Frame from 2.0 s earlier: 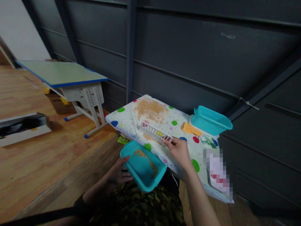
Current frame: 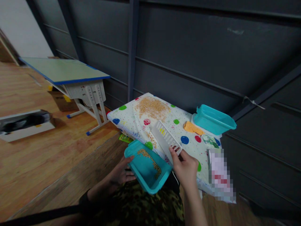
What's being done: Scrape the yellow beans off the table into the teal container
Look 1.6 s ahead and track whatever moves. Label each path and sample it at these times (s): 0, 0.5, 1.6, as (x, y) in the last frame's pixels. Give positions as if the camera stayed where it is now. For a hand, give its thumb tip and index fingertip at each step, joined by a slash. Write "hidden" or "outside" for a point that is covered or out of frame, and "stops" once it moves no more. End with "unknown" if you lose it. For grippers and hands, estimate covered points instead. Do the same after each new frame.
white slotted plastic tray: (166, 140) (167, 152) (166, 149)
teal container with beans: (148, 166) (146, 165) (139, 161)
left hand: (137, 156)/(133, 157) (135, 156)/(132, 157) (126, 154)/(127, 155)
right hand: (172, 146)/(172, 157) (173, 165)/(171, 168) (174, 160)/(170, 159)

